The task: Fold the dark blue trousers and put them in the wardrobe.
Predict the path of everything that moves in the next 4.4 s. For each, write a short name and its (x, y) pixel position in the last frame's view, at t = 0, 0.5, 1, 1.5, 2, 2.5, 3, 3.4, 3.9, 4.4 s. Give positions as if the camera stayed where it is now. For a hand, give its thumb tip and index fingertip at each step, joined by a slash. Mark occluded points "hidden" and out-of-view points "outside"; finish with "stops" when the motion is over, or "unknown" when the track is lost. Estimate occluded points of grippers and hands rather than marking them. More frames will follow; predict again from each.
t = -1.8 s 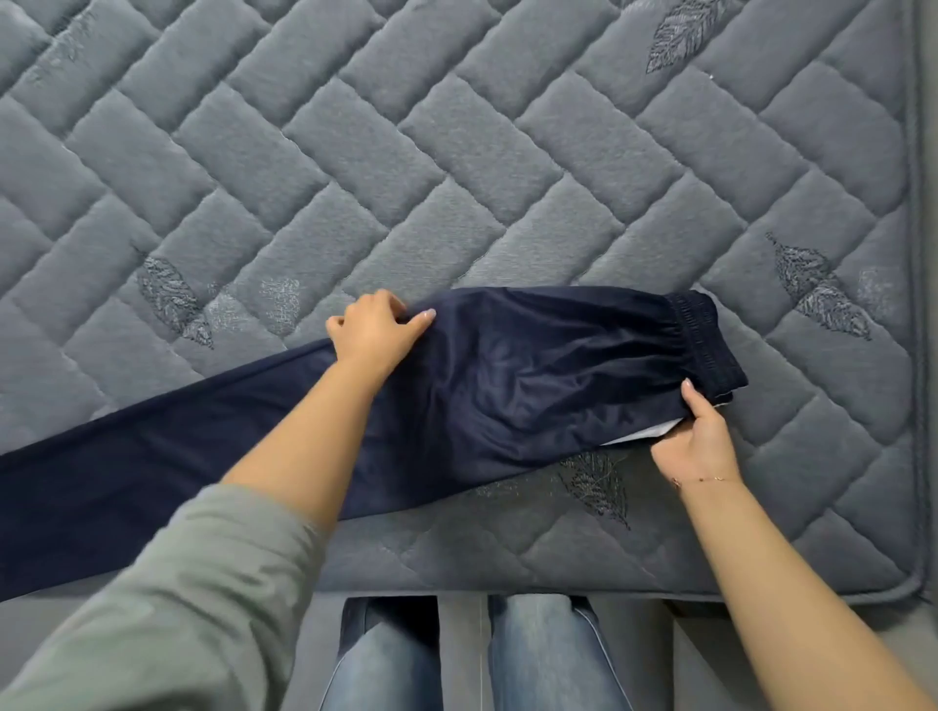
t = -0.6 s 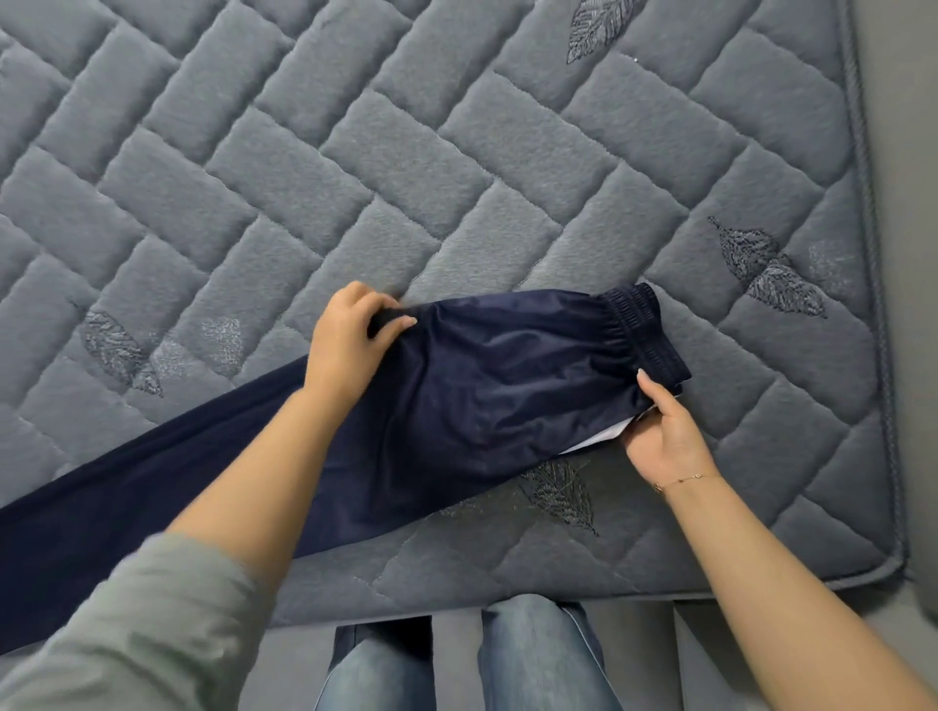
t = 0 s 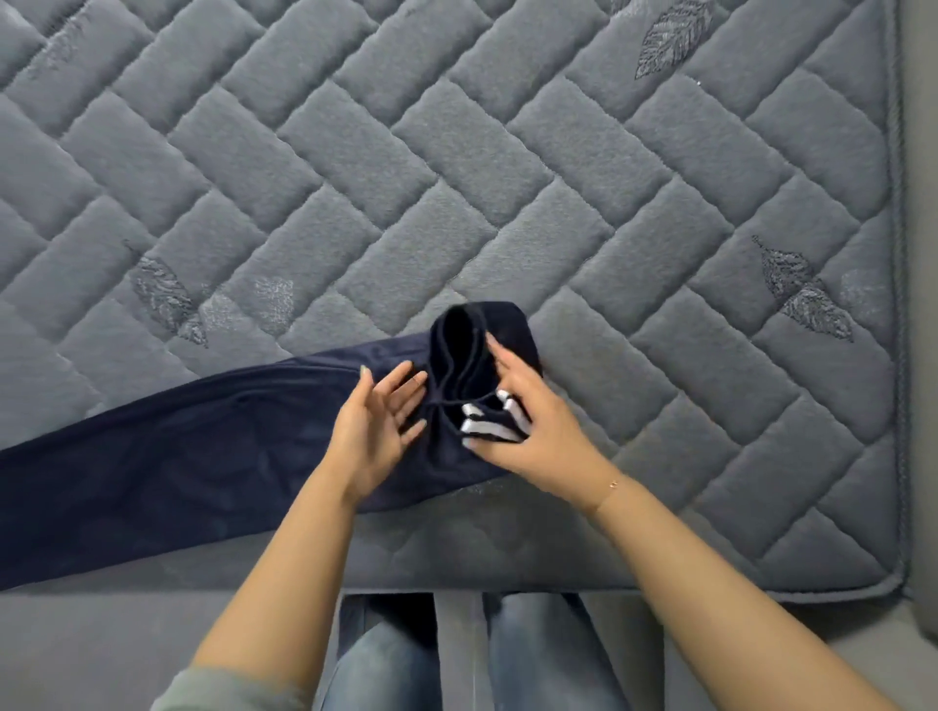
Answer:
dark blue satin trousers with white stripes: (315, 437) (265, 446) (117, 481) (141, 483) (148, 479) (100, 492) outside outside (38, 491) (45, 506)
left hand: (374, 366)/(416, 366) (340, 399)/(342, 389) outside outside (309, 518)/(287, 487) (236, 537)/(221, 518) outside outside outside outside/(14, 533)
right hand: (463, 441)/(466, 376) (477, 410)/(479, 355) (243, 444)/(250, 390) (228, 453)/(240, 398) (277, 372)/(290, 367) (207, 378)/(226, 373) outside outside (87, 465)/(137, 457) (53, 474)/(96, 454)

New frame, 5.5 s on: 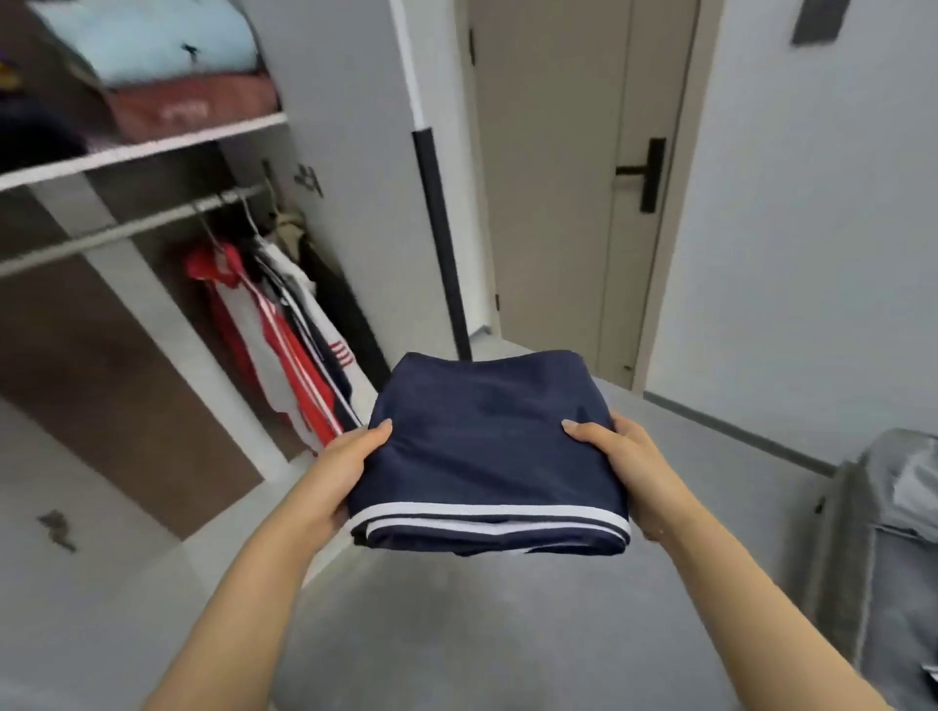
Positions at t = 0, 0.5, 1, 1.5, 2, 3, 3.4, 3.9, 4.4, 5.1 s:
dark blue satin trousers with white stripes: (491, 447) (202, 189) outside outside outside outside outside (165, 41) outside outside
left hand: (396, 423)/(413, 429) (67, 154)/(98, 162) outside outside outside outside outside (150, 25)/(141, 21) outside (261, 119)/(262, 96)
right hand: (562, 423)/(559, 414) (260, 152)/(266, 156) outside outside (194, 15)/outside outside outside (144, 15)/(156, 17) outside (312, 121)/(305, 99)

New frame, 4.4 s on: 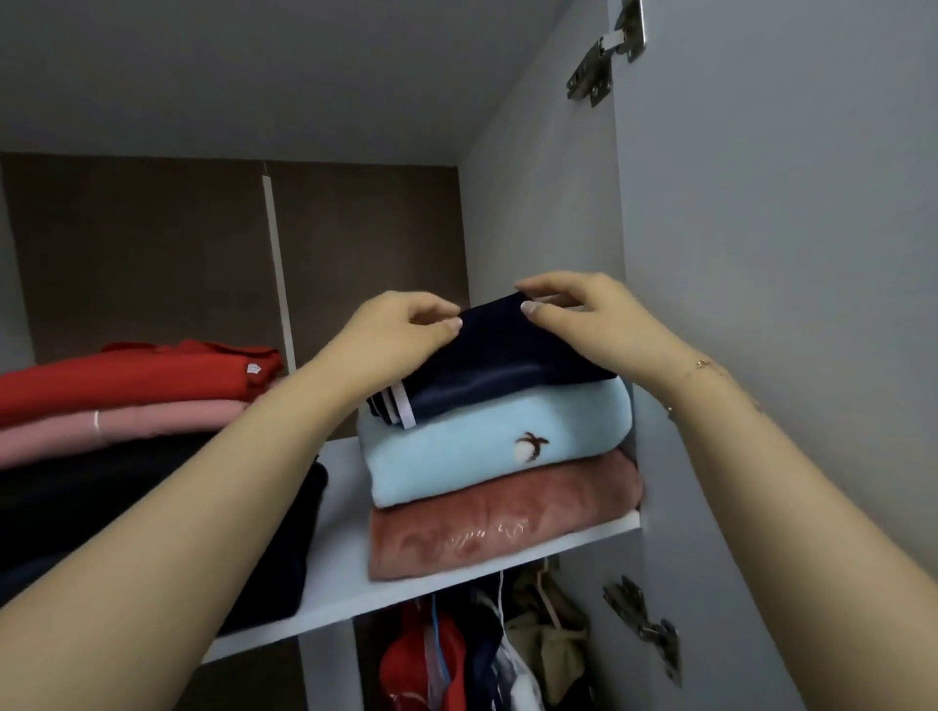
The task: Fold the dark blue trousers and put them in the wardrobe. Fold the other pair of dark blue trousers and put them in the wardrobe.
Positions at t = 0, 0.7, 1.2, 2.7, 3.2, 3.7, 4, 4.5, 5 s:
dark blue satin trousers with white stripes: (487, 359) (323, 502) hidden hidden hidden hidden hidden hidden hidden

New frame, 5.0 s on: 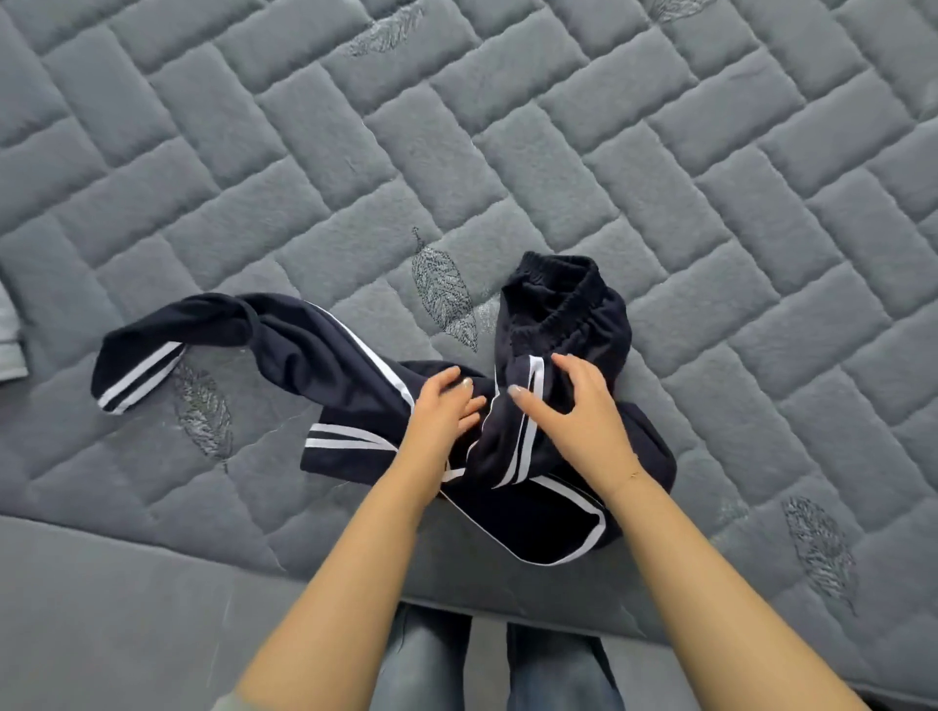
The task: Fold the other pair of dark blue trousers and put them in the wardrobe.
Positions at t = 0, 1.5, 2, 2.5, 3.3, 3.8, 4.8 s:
dark navy trousers with double white stripes: (491, 418) (805, 408) (808, 415) (757, 418) (666, 472) (562, 473) (617, 413)
left hand: (469, 383)/(463, 373) (904, 407)/(914, 359) outside (620, 444)/(631, 421) (417, 449)/(386, 436) (301, 443)/(286, 452) (350, 292)/(322, 283)
right hand: (517, 388)/(547, 356) outside outside (732, 526)/(735, 531) (502, 592)/(468, 601) (349, 546)/(354, 543) (462, 376)/(455, 374)

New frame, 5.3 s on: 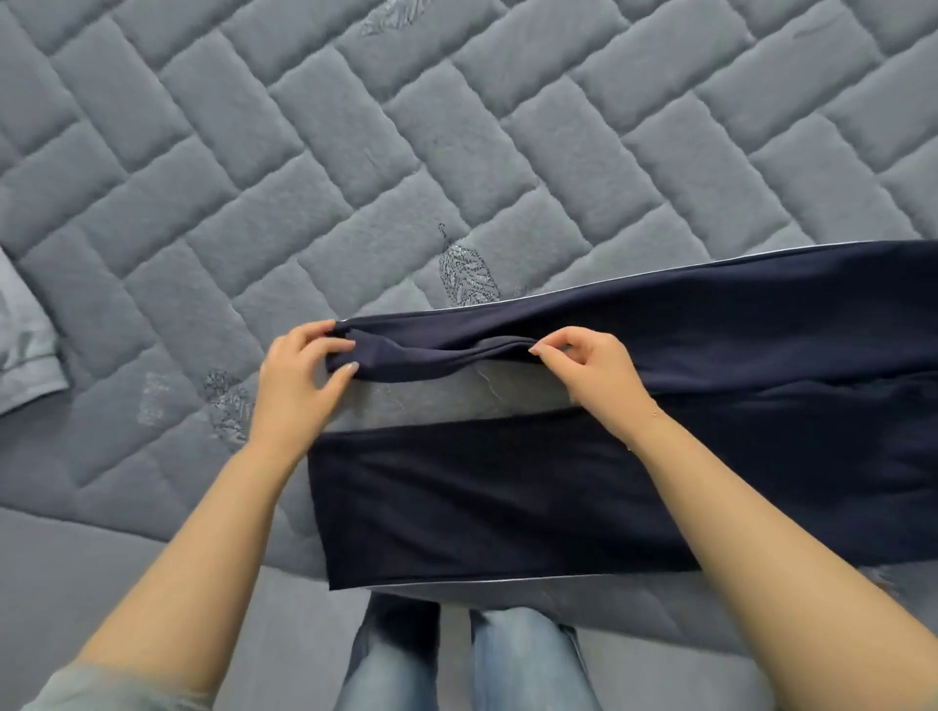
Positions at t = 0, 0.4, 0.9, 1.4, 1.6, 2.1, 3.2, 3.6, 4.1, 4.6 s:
dark navy trousers with double white stripes: (689, 410) (670, 405) (668, 411) (659, 488) (650, 498) (639, 512) (776, 506) (829, 466) outside (871, 475)
left hand: (351, 372)/(351, 353) (396, 331)/(383, 328) (349, 281)/(334, 281) (358, 561)/(375, 553) (358, 595)/(372, 591) (343, 557)/(330, 549) (899, 445)/(869, 424) outside/(916, 343) outside outside
right hand: (542, 349)/(535, 356) (538, 315)/(525, 289) (568, 272)/(561, 259) (576, 550)/(563, 544) (555, 578)/(544, 576) (489, 590)/(485, 563) outside outside outside outside

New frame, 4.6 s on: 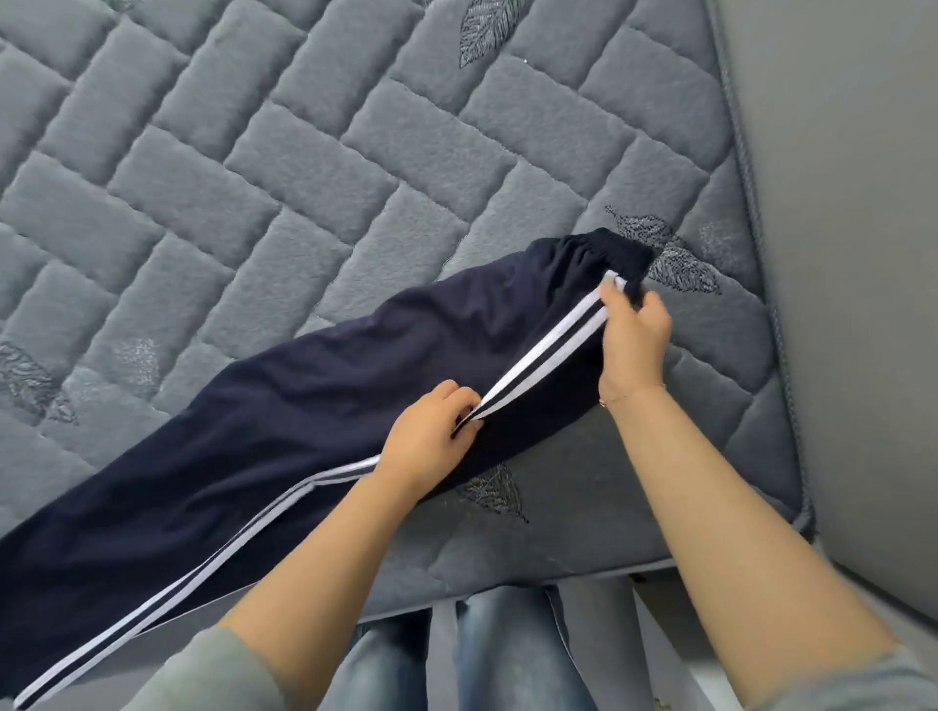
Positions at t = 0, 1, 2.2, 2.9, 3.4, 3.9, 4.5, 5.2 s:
dark navy trousers with double white stripes: (330, 425) (405, 411) (349, 426) (305, 474) (301, 460) (315, 473) (320, 455) (347, 421)
left hand: (478, 421)/(475, 408) (512, 282)/(495, 286) (409, 529)/(416, 455) (291, 569)/(315, 526) (300, 399)/(280, 408) (317, 456)/(322, 433) (275, 324)/(300, 327) (347, 278)/(338, 274)
right hand: (603, 284)/(604, 278) (631, 364)/(627, 374) (486, 446)/(492, 442) (350, 516)/(363, 511) (362, 444)/(364, 432) (412, 408)/(424, 362) (415, 417)/(432, 366) (479, 335)/(491, 281)

